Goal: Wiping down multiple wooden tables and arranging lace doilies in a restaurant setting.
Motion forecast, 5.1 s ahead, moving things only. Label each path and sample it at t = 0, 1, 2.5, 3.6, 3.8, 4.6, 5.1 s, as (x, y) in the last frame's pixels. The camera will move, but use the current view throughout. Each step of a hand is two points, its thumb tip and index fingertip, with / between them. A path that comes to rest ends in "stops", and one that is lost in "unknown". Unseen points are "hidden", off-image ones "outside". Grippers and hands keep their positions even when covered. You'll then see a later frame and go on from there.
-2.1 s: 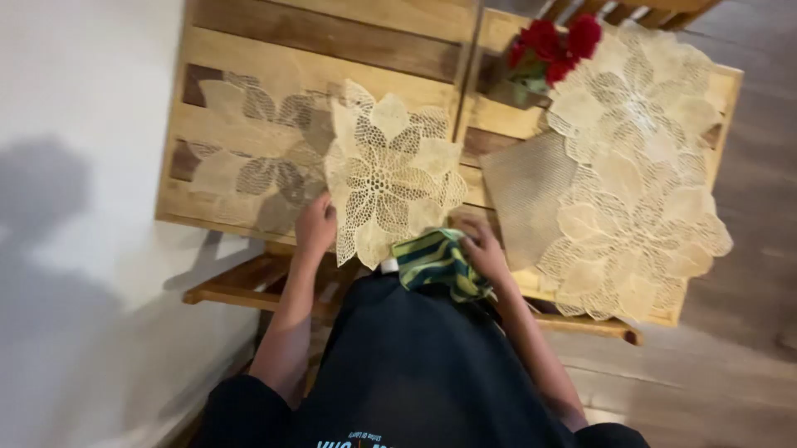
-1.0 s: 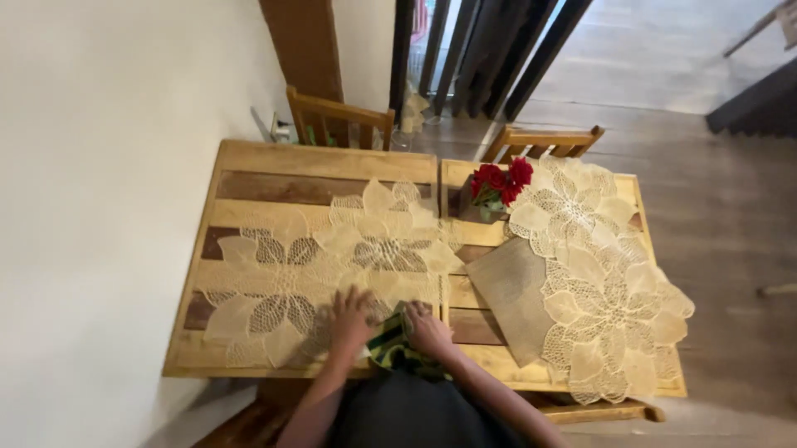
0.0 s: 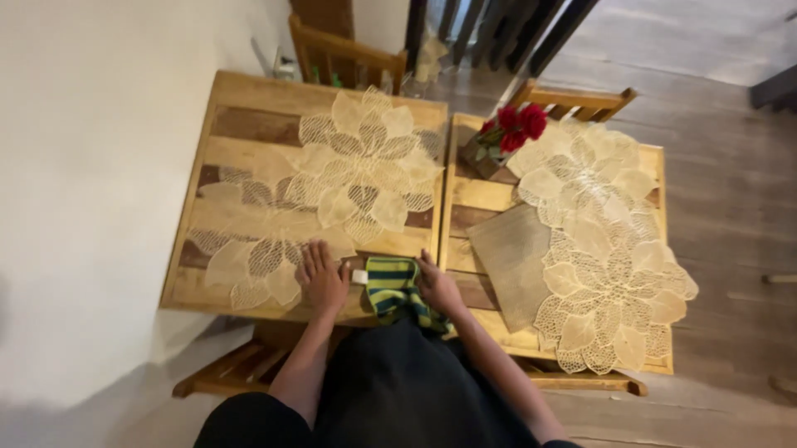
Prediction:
green and yellow striped cloth: (398, 290) (530, 326) (553, 348) (491, 307) (485, 266) (401, 211) (488, 232)
cream flower-shaped lace doily: (616, 291) (616, 291) (519, 273) (417, 263) (418, 260) (414, 267) (402, 258)
left hand: (348, 262)/(318, 240) (485, 287)/(485, 269) (445, 271)/(456, 242) (434, 321)/(439, 281) (424, 318)/(430, 284) (396, 307)/(372, 260) (405, 317)/(376, 258)
right hand: (419, 279)/(417, 257) (556, 317)/(551, 311) (553, 322)/(545, 318) (518, 283)/(510, 280) (493, 265)/(488, 251) (392, 249)/(391, 221) (466, 271)/(474, 246)

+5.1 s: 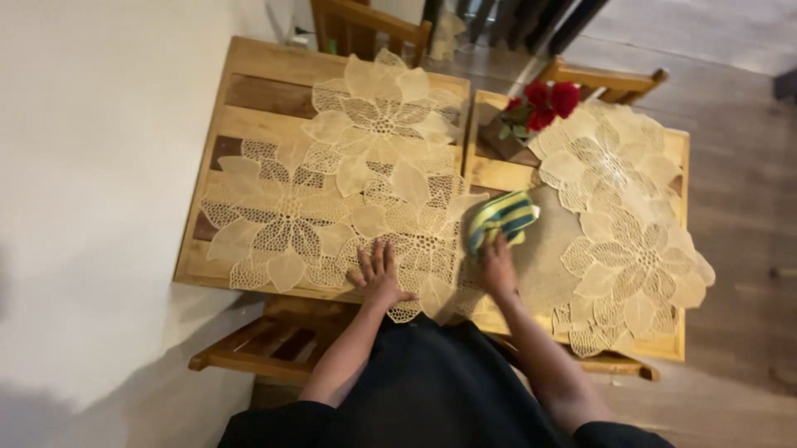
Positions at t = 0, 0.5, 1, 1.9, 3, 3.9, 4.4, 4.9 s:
green and yellow striped cloth: (501, 219) (460, 235) (415, 262) (488, 241) (413, 255) (424, 237) (417, 238) (397, 224)
cream flower-shaped lace doily: (415, 243) (438, 246) (438, 252) (438, 247) (444, 253) (432, 222) (422, 226) (412, 219)
left hand: (416, 300)/(388, 242) (404, 309)/(390, 251) (408, 312)/(390, 252) (405, 306)/(388, 250) (415, 301)/(395, 252) (387, 262)/(361, 246) (388, 255)/(375, 229) (384, 254)/(372, 223)
right hand: (476, 257)/(486, 232) (468, 280)/(466, 266) (419, 309)/(417, 285) (475, 283)/(480, 255) (442, 304)/(426, 283) (400, 283)/(403, 266) (484, 234)/(489, 209) (403, 234)/(385, 235)

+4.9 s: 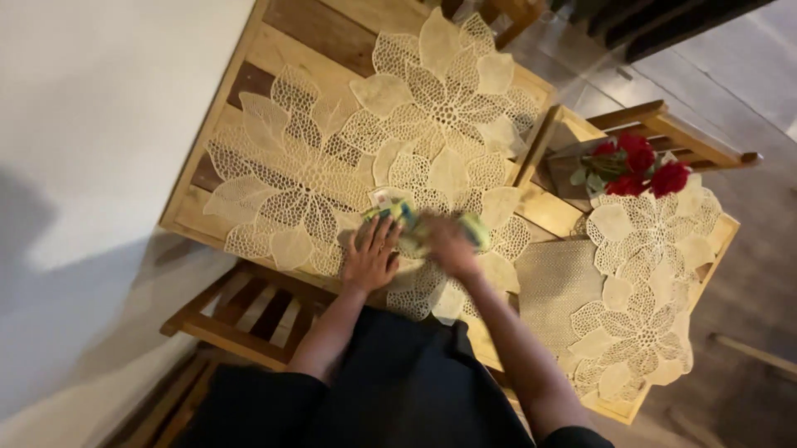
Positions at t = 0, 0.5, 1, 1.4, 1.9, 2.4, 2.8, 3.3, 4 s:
green and yellow striped cloth: (423, 228) (475, 216) (474, 298) (491, 307) (489, 303) (510, 341) (608, 369) (428, 276) (412, 258)
cream flower-shaped lace doily: (445, 113) (445, 113) (445, 113) (445, 113) (445, 113) (445, 113) (445, 113) (445, 113) (388, 77)
cream flower-shaped lace doily: (442, 230) (444, 234) (436, 247) (446, 253) (458, 262) (466, 295) (524, 339) (482, 259) (472, 256)
left hand: (398, 255)/(397, 220) (398, 254)/(405, 227) (390, 263)/(398, 235) (420, 301)/(431, 266) (427, 346)/(458, 296) (446, 338)/(461, 328) (490, 341)/(496, 332) (405, 229)/(395, 205) (368, 171)/(369, 140)
right hand: (425, 241)/(405, 233) (463, 236)/(461, 214) (471, 322)/(478, 301) (471, 330)/(487, 307) (482, 319)/(490, 296) (531, 344)/(528, 330) (621, 401)/(620, 384) (456, 287)/(456, 269) (434, 258)/(428, 240)

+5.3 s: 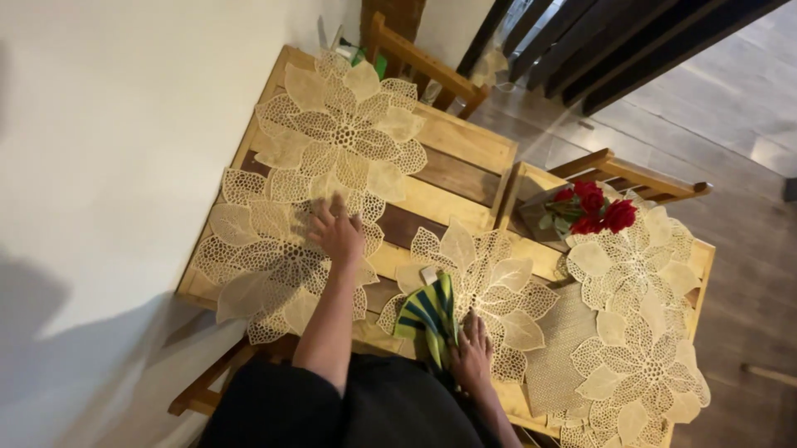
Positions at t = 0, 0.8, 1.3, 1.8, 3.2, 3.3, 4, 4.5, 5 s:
green and yellow striped cloth: (430, 317) (416, 272) (420, 267) (421, 268) (426, 263) (429, 266) (426, 265) (436, 289) (433, 299)
cream flower-shaped lace doily: (345, 136) (343, 135) (343, 135) (345, 133) (324, 121) stops
cream flower-shaped lace doily: (290, 253) (294, 254) (289, 256) (289, 256) (307, 255) (306, 256) (290, 246) stops
cream flower-shaped lace doily: (471, 302) (446, 243) (450, 237) (449, 237) (455, 237) (455, 237) (455, 237) (457, 233) (461, 246)
left hand: (358, 215)/(333, 194) (350, 244)/(335, 221) (322, 189)/(289, 178) (299, 174)/(307, 155) (268, 246)/(241, 249) (275, 248)/(261, 246) (352, 249)/(326, 229) (412, 250)/(398, 217) (420, 242)/(409, 200)
right hand: (451, 343)/(457, 322) (432, 292)/(442, 267) (435, 287)/(443, 266) (437, 286)/(444, 262) (438, 282)/(447, 261) (439, 283)/(448, 260) (443, 281)/(453, 258) (456, 312)/(457, 296) (449, 322)/(452, 303)

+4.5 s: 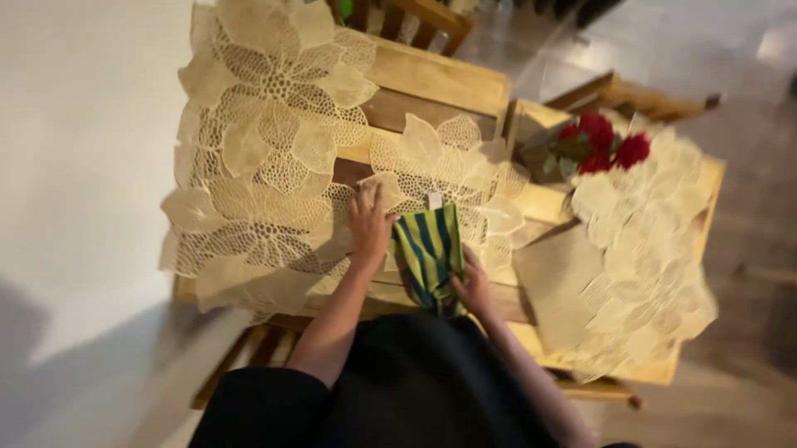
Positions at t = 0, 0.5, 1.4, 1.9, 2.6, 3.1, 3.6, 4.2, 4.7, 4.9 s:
green and yellow striped cloth: (430, 255) (428, 266) (436, 228) (448, 212) (447, 210) (435, 225) (460, 274) (618, 366) (636, 401) (657, 400)
cream flower-shaped lace doily: (446, 193) (451, 207) (430, 135) (428, 132) (425, 130) (420, 130) (418, 121) stops
cream flower-shaped lace doily: (654, 299) (654, 299) (654, 299) (654, 299) (654, 299) (654, 299) (654, 299) (654, 299) (672, 312) (698, 322)
left hand: (400, 218)/(380, 184) (405, 210)/(387, 165) (395, 186)/(383, 149) (401, 184)/(392, 147) (387, 188)/(389, 161) (385, 190)/(383, 163) (458, 288)/(461, 269) (603, 328)/(616, 313) (614, 327)/(623, 321) (650, 326)/(661, 326)
right hand: (452, 276)/(452, 260) (446, 287)/(447, 268) (449, 227)/(454, 213) (462, 207)/(466, 193) (461, 209)/(464, 198) (449, 232)/(452, 213) (481, 290)/(479, 282) (652, 396)/(651, 385) (684, 429)/(685, 418) (718, 430)/(719, 421)

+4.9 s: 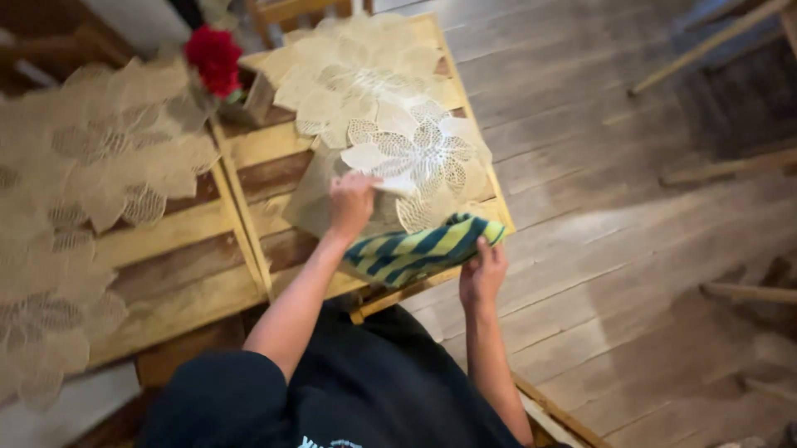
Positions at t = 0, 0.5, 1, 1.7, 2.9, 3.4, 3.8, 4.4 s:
green and yellow striped cloth: (421, 249) (318, 220) (185, 240) (155, 199) (199, 284) (302, 249) (281, 272) (328, 269)
cream flower-shaped lace doily: (423, 156) (219, 212) (185, 241) (177, 237) (209, 232) (215, 217) (253, 223) (223, 262)
left hand: (372, 188)/(380, 183) (132, 258)/(133, 255) (128, 287)/(110, 271) (120, 280)/(93, 261) (152, 292)/(130, 262) (159, 273)/(139, 253) (260, 331)/(245, 283) (203, 307)/(213, 302)
right hand: (481, 240)/(482, 230) (380, 230)/(347, 186) (172, 277)/(152, 272) (148, 278)/(117, 258) (216, 318)/(190, 301) (304, 273)/(298, 260) (302, 289)/(291, 276) (343, 284)/(346, 256)

